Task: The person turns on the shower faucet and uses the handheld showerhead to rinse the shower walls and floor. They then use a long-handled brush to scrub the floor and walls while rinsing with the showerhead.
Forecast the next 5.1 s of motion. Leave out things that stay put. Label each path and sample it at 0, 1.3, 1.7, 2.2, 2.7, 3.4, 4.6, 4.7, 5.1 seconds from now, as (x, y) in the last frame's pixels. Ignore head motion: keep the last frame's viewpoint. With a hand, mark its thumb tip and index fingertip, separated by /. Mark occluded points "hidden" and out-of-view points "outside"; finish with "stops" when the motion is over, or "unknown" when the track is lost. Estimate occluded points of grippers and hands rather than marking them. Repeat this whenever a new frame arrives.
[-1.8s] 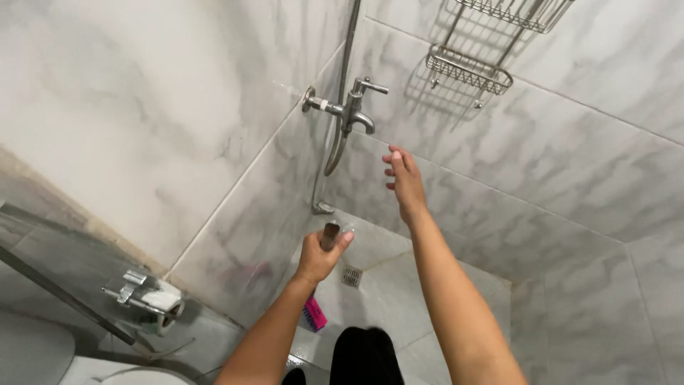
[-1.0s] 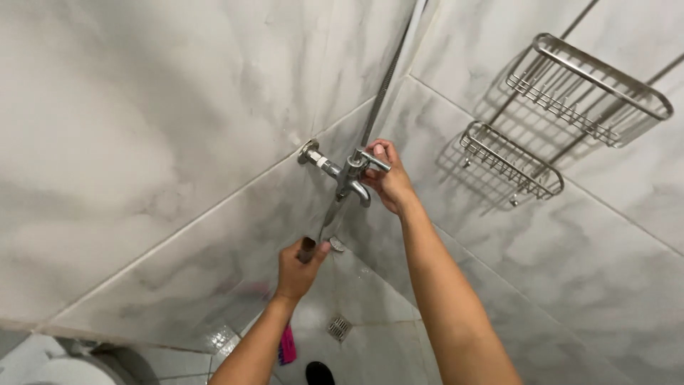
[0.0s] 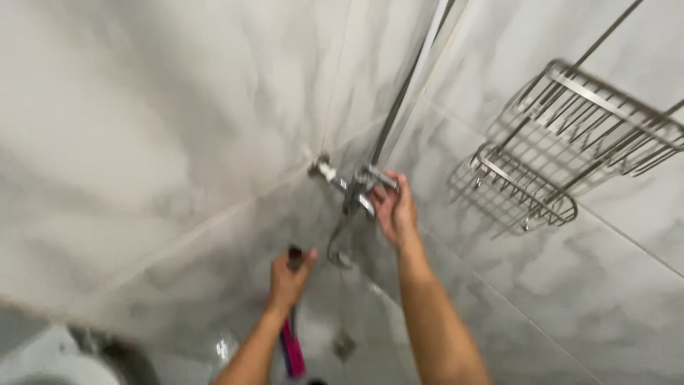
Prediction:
long-handled pink scrub brush: (289, 332) (208, 343) (216, 342) (233, 320) (241, 286) (232, 279) stops
short chrome faucet lever: (374, 186) (383, 184) (383, 184) (386, 181) stops
left hand: (315, 253)/(306, 270) (250, 286)/(247, 303) (266, 285)/(255, 301) (270, 284)/(259, 297) (262, 278)/(249, 291) (285, 295)/(293, 282) stops
right hand: (401, 177)/(390, 175) (367, 215)/(391, 196) (359, 254)/(371, 244) (378, 231)/(395, 185) (371, 220)/(389, 178) (372, 223)/(389, 180) (363, 212)/(397, 174) (365, 211)/(396, 171) (388, 196)/(410, 167)

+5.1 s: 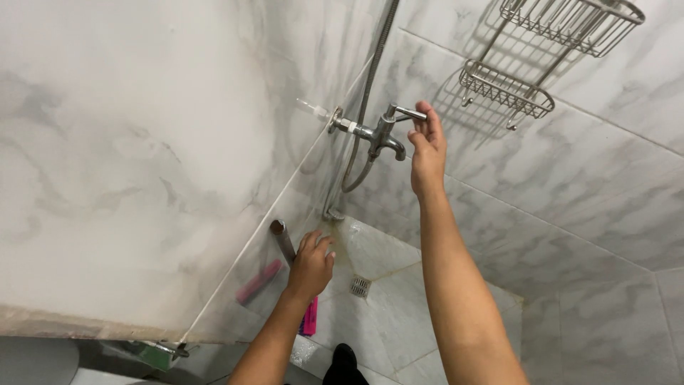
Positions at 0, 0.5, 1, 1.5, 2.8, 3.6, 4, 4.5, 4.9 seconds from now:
right hand: (411, 136)/(427, 102) (427, 113)/(424, 101) (420, 106)/(418, 95) (419, 103)/(410, 95) (425, 125)/(424, 119) (413, 122)/(406, 120) (416, 131)/(406, 129) stops

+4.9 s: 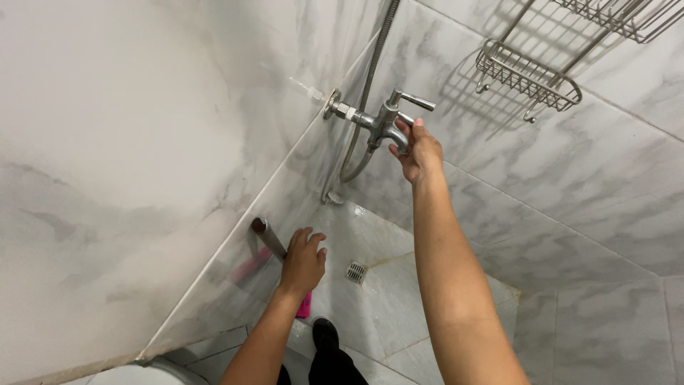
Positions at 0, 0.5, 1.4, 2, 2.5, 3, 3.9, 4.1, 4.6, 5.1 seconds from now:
chrome handheld showerhead with white hose: (333, 198) (333, 198) (333, 198) (333, 198) (333, 198) (333, 198) (342, 207) (335, 225) hidden hidden
left hand: (324, 249)/(324, 236) (323, 249)/(324, 237) (322, 249)/(322, 238) (323, 248)/(323, 237) (342, 217)/(339, 205) (336, 199)/(335, 186) (341, 233)/(342, 226) (356, 245)/(359, 238) (425, 328)/(430, 329) (446, 384)/(436, 384)
right hand: (423, 120)/(410, 119) (422, 121)/(408, 120) (419, 121)/(405, 123) (420, 123)/(406, 123) (391, 147)/(385, 147) (380, 134)/(379, 126) (344, 188)/(343, 188) (360, 211)/(359, 212) (398, 304)/(397, 299) (421, 382)/(427, 373)

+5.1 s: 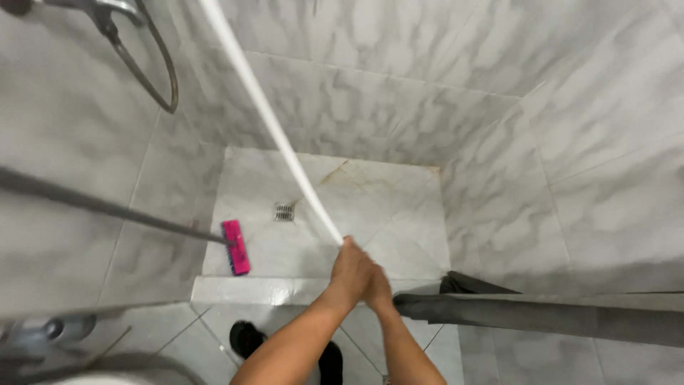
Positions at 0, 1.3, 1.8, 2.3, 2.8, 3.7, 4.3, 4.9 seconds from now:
chrome handheld showerhead with white hose: hidden (372, 206) (335, 185) (319, 207) (258, 214) (242, 207) (262, 193) (262, 191)
short chrome faucet lever: (137, 7) (137, 7) (137, 7) (137, 7) (137, 7) (137, 7) (150, 21) (143, 19)
left hand: (361, 266)/(357, 270) (298, 313)/(284, 303) (300, 294)/(290, 277) (299, 305)/(291, 291) (239, 301)/(237, 280) (223, 241)/(224, 231) (247, 214)/(236, 215) (244, 211)/(235, 215)
right hand: (364, 280)/(367, 271) (346, 244)/(347, 245) (289, 259)/(305, 241) (287, 256)/(299, 245) (237, 253)/(258, 239) (225, 75)/(225, 88) (185, 38)/(181, 39) (181, 29)/(179, 30)

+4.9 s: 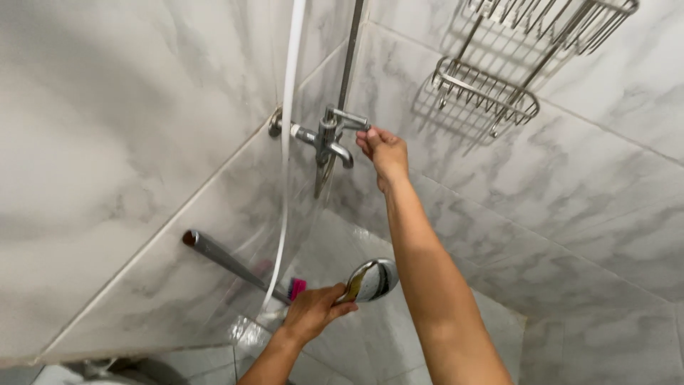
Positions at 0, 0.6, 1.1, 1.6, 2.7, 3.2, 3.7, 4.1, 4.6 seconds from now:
chrome handheld showerhead with white hose: (368, 282) (362, 259) (357, 257) (354, 250) (364, 265) (355, 259) (352, 261) (352, 264) (359, 284)
short chrome faucet lever: (354, 127) (357, 122) (356, 126) (356, 127) (347, 123) (351, 125) (352, 129) (354, 137) (343, 136)
left hand: (354, 308)/(341, 303) (350, 287)/(339, 281) (346, 285)/(332, 279) (344, 277)/(331, 273) (354, 290)/(340, 284) (343, 286)/(330, 282) (339, 288)/(325, 284) (340, 292)/(325, 288) (344, 309)/(331, 299)
right hand: (372, 133)/(367, 130) (364, 135)/(363, 122) (354, 145)/(367, 124) (354, 147)/(370, 122) (352, 145)/(363, 116) (364, 121)/(359, 112) (369, 122)/(361, 123) (372, 132)/(357, 132) (382, 133)/(371, 139)

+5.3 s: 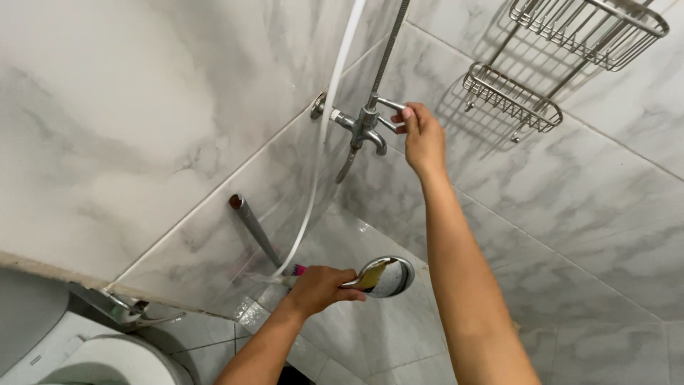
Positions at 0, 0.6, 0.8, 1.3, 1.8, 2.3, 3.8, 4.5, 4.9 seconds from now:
chrome handheld showerhead with white hose: (379, 278) (375, 278) (374, 277) (376, 281) (376, 276) (395, 311) outside outside outside
left hand: (362, 301)/(349, 289) (358, 300)/(342, 289) (358, 300)/(342, 290) (359, 302)/(341, 291) (359, 300)/(344, 287) (371, 327)/(359, 306) outside outside outside
right hand: (406, 111)/(400, 109) (407, 100)/(400, 94) (404, 98)/(400, 89) (409, 96)/(401, 87) (411, 116)/(406, 106) (423, 246)/(432, 237) outside outside (348, 340)/(328, 328)

